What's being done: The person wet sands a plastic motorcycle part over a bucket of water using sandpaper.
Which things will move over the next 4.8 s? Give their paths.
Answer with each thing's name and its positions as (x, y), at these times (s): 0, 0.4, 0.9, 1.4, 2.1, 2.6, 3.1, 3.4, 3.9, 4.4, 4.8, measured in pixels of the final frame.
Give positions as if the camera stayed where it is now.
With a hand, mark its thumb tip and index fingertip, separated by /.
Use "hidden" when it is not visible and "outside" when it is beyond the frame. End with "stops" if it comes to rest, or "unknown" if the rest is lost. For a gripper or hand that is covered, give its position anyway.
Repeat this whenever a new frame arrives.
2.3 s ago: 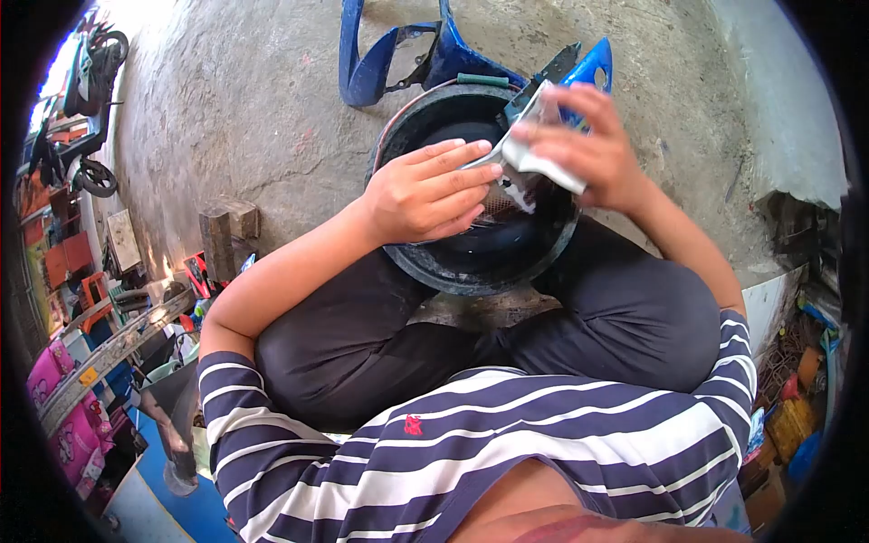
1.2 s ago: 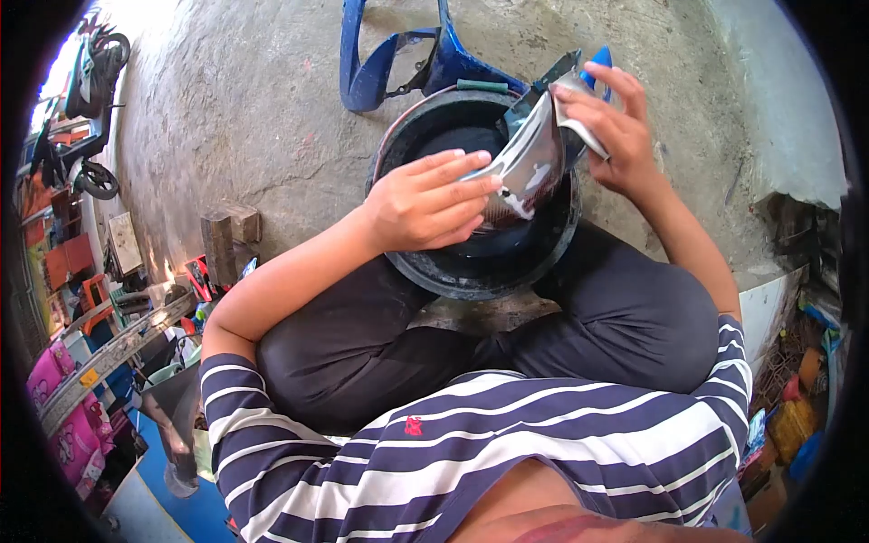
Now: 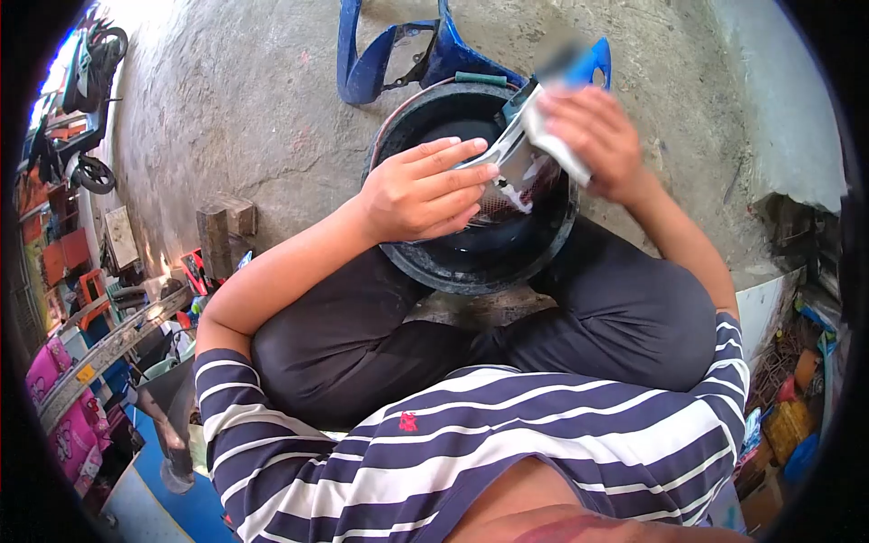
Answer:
folded sandpaper sheet: (554, 140) (539, 165) (534, 189) (531, 175) (537, 179) (530, 182) (558, 125) (555, 130) (538, 166) (540, 155) (537, 159)
right hand: (555, 146)/(550, 121) (550, 169)/(539, 144) (543, 197)/(528, 171) (541, 180)/(530, 156) (555, 177)/(537, 157) (550, 195)/(527, 177) (569, 155)/(553, 116) (565, 150)/(547, 118) (554, 191)/(535, 156) (556, 173)/(536, 137) (558, 181)/(536, 149)

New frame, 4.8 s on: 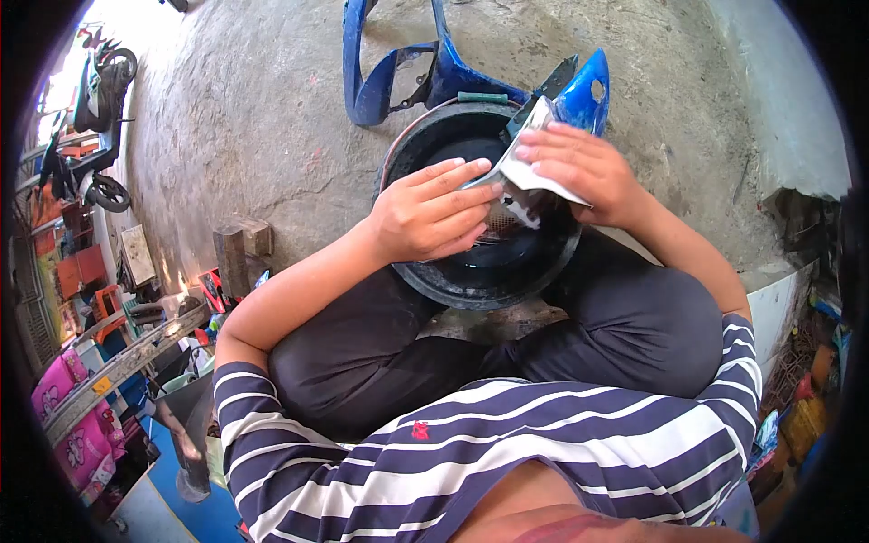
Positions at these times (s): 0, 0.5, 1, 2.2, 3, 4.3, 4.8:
folded sandpaper sheet: (536, 176) (537, 177) (548, 150) (539, 177) (537, 168) (541, 177) (540, 177)
right hand: (559, 197)/(535, 167) (552, 187)/(535, 164) (562, 172)/(546, 144) (554, 191)/(539, 169) (558, 190)/(538, 159) (555, 193)/(540, 166) (553, 193)/(544, 168)

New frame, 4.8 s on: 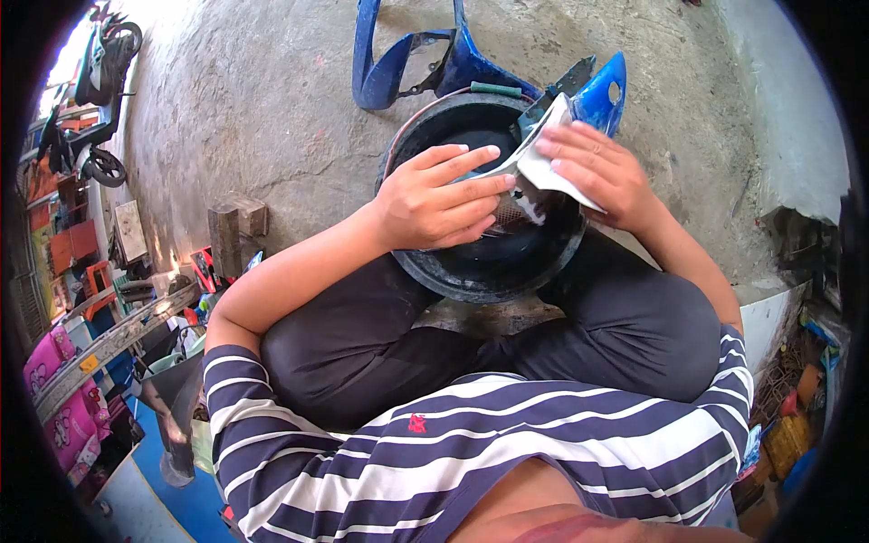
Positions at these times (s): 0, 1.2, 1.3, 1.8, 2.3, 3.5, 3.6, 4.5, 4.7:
folded sandpaper sheet: (553, 172) (572, 132) (558, 168) (552, 171) (572, 134) (545, 180) (547, 176) (559, 148) (547, 181)
right hand: (563, 190)/(558, 164) (578, 149)/(580, 128) (569, 179)/(572, 158) (568, 181)/(560, 163) (573, 158)/(576, 124) (557, 188)/(553, 168) (559, 184)/(560, 162) (567, 160)/(569, 136) (563, 179)/(562, 161)

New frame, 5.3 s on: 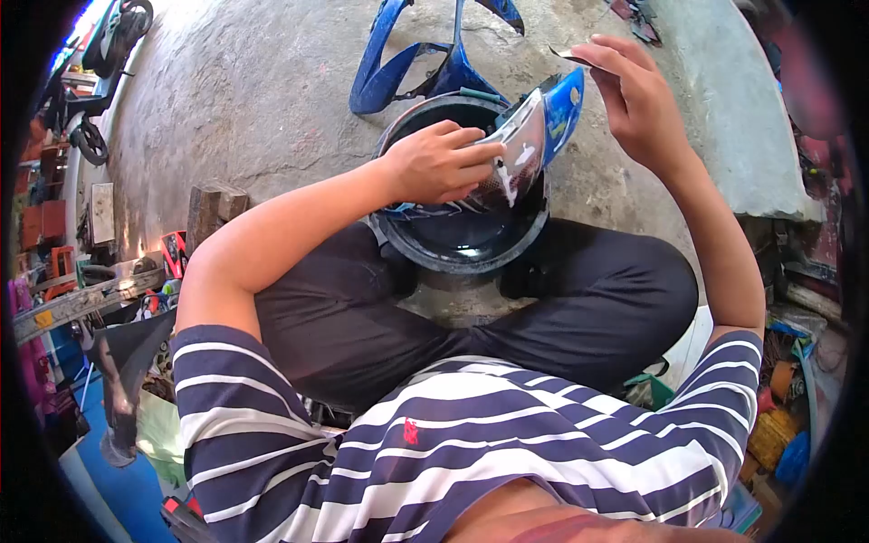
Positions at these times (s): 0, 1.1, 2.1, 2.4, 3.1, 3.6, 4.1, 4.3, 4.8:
folded sandpaper sheet: (570, 57) (522, 145) (488, 162) (491, 155) (519, 125) (497, 151) (516, 131) (500, 146) (498, 150)
blue and silver plastic motorcycle fairing: (505, 170) (488, 180) (465, 185) (470, 181) stops
left hand: (471, 183)/(484, 171) (470, 193)/(470, 152) (470, 198)/(472, 151) (474, 196)/(468, 147) (475, 207)/(457, 154) stops
right hand: (596, 74)/(580, 50) (528, 161)/(516, 131) (506, 161)/(490, 136) (508, 165)/(492, 135) (520, 149)/(513, 118) (506, 170)/(496, 140) (522, 151)/(513, 122) (513, 162)/(503, 135) (505, 170)/(496, 143)

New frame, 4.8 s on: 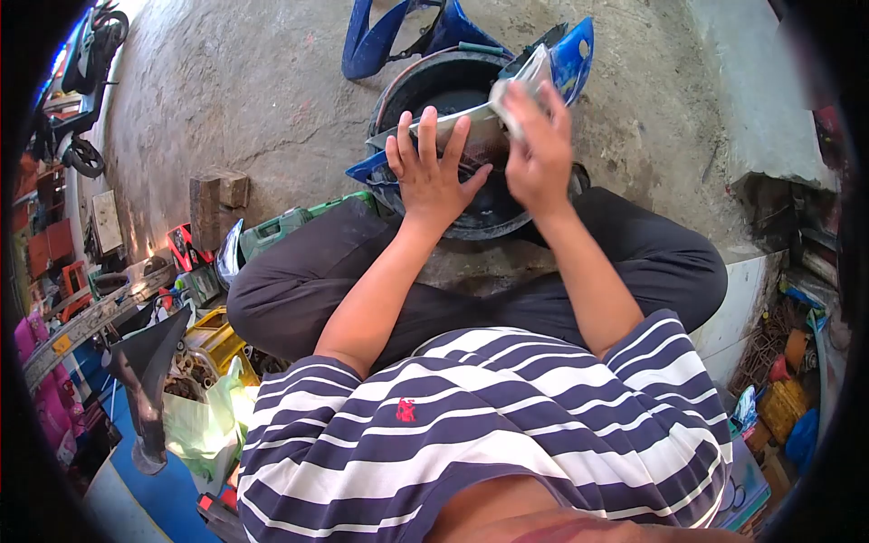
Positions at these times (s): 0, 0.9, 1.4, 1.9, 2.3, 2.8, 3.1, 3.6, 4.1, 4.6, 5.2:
folded sandpaper sheet: (506, 106) (613, 90) (516, 123) (522, 98) (518, 103) (510, 111) (500, 117) (534, 78) (502, 120) (517, 95) (513, 98)
blue and silver plastic motorcycle fairing: (481, 137) (505, 138) (491, 135) (491, 130) (489, 134) (486, 134) (478, 135) (484, 125) (480, 137) (487, 127) (486, 129)
left hand: (486, 167)/(466, 117) (483, 201)/(473, 137) (470, 173)/(486, 123) (474, 180)/(486, 124) (474, 181)/(486, 128) (469, 170)/(473, 111) (453, 145)/(440, 85) (453, 147)/(439, 108) (450, 144)/(445, 105) (448, 146)/(445, 105) (454, 148)/(454, 102)
right hand: (516, 128)/(503, 99) (613, 92)/(598, 75) (539, 134)/(511, 116) (537, 114)/(520, 88) (536, 118)/(517, 93) (535, 131)/(509, 105) (527, 139)/(502, 114) (552, 104)/(536, 74) (532, 135)/(509, 112) (535, 115)/(518, 89) (532, 122)/(514, 93)

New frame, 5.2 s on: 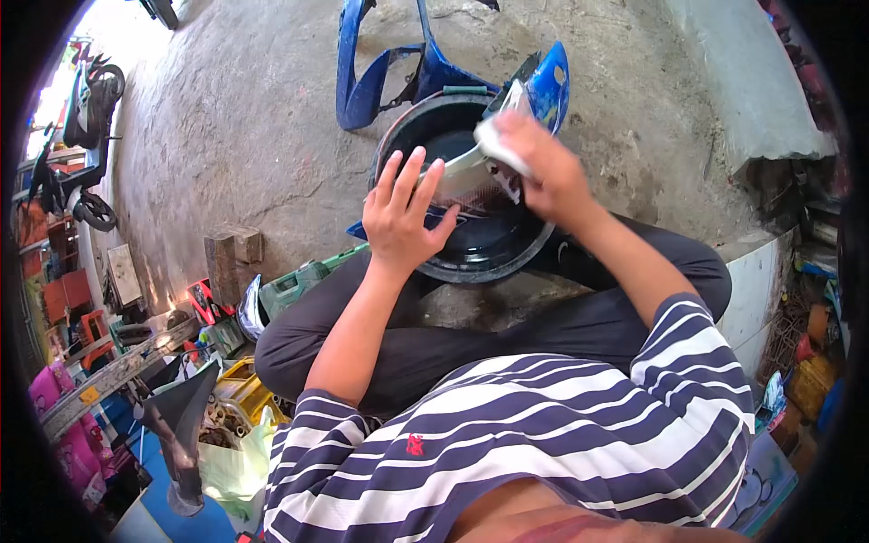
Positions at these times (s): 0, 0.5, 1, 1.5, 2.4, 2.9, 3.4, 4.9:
folded sandpaper sheet: (500, 147) (519, 124) (511, 140) (497, 164) (498, 164) (527, 111) (505, 162) (500, 159)
right hand: (521, 166)/(499, 144) (530, 152)/(514, 125) (527, 153)/(510, 131) (522, 182)/(493, 160) (522, 181)/(499, 160) (539, 142)/(524, 123) (527, 167)/(512, 151) (524, 170)/(503, 159)

